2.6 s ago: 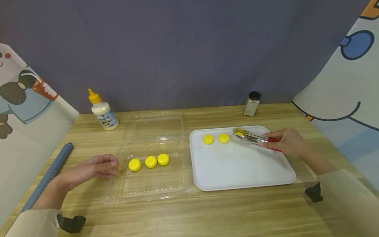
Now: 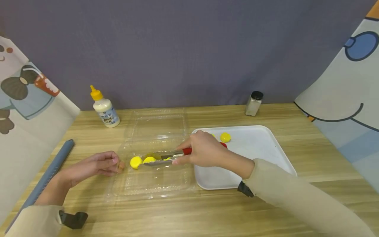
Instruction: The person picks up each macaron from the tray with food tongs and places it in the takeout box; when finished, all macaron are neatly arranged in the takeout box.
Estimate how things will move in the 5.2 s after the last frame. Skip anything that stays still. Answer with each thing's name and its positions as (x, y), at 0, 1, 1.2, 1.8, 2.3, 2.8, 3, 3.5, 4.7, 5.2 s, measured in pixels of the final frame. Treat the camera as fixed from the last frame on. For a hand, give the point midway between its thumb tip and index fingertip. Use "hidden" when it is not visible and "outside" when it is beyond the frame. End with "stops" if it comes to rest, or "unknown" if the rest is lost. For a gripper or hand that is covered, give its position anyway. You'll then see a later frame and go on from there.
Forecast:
metal tongs with red handles: (182, 155) (162, 166) (160, 166) (166, 160) (178, 154) (202, 143) (215, 139) (237, 132) (253, 137) (251, 137)
yellow macaron: (150, 161) (134, 175) stops
right hand: (176, 159) (154, 171) (152, 171) (158, 164) (171, 157) (196, 145) (211, 139) (234, 133) (251, 138) (248, 138)

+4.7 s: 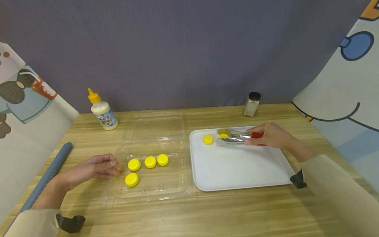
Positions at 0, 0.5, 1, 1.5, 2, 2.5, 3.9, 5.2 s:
metal tongs with red handles: (251, 138) (249, 137) (250, 137) (251, 132) (243, 133) (223, 137) (174, 160) (186, 154)
yellow macaron: (224, 138) (224, 136) (225, 135) (224, 130) (214, 132) (195, 140) (150, 171) (152, 175)
right hand: (249, 138) (246, 139) (248, 138) (249, 134) (239, 135) (219, 140) (166, 165) (180, 158)

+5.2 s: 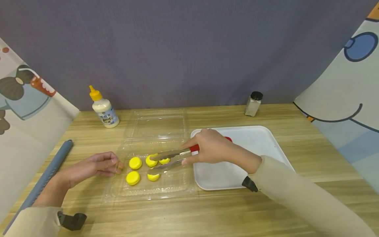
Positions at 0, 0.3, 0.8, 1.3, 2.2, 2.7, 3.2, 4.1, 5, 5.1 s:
metal tongs with red handles: (189, 154) (199, 149) (223, 143) (239, 137) (237, 136) (237, 138) (238, 138) (233, 140) (204, 156) (203, 156)
yellow macaron: (210, 139) (210, 139) (210, 139) (210, 139) (210, 139) (211, 137) (211, 135) (201, 139) (173, 161) (172, 162)
right hand: (183, 158) (194, 152) (220, 144) (236, 138) (234, 137) (233, 139) (235, 139) (228, 142) (198, 161) (196, 161)

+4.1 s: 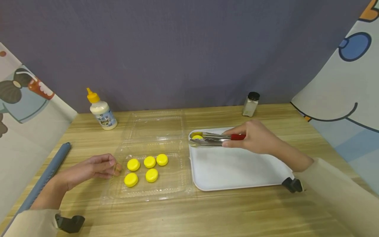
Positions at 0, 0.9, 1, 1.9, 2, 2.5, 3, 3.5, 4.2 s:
metal tongs with red handles: (230, 140) (202, 156) (200, 156) (191, 160) (190, 160) (190, 161) (189, 161) (191, 162) (204, 154)
yellow macaron: (197, 139) (170, 162) (169, 162) (164, 169) (164, 169) (165, 169) (164, 171) stops
right hand: (225, 142) (195, 161) (194, 162) (184, 166) (183, 166) (183, 166) (182, 166) (185, 166) (200, 154)

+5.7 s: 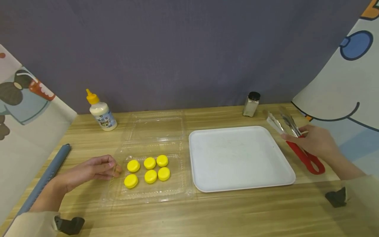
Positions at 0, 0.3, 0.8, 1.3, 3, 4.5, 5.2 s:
metal tongs with red handles: (296, 142) (299, 144) (297, 146) hidden (298, 149) stops

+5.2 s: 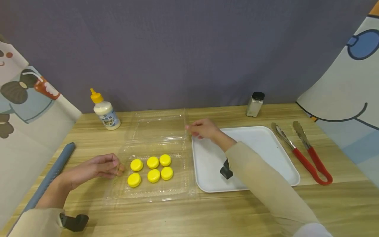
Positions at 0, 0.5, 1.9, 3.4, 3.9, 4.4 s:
clear plastic hinged takeout box: (155, 157) (154, 150) (153, 147) (151, 159) (153, 163) (153, 164)
left hand: (118, 167) (118, 167) (119, 166) (113, 157) (112, 159) (115, 168)
right hand: (188, 129) (188, 124) (189, 121) (193, 125) (193, 151) (193, 157)

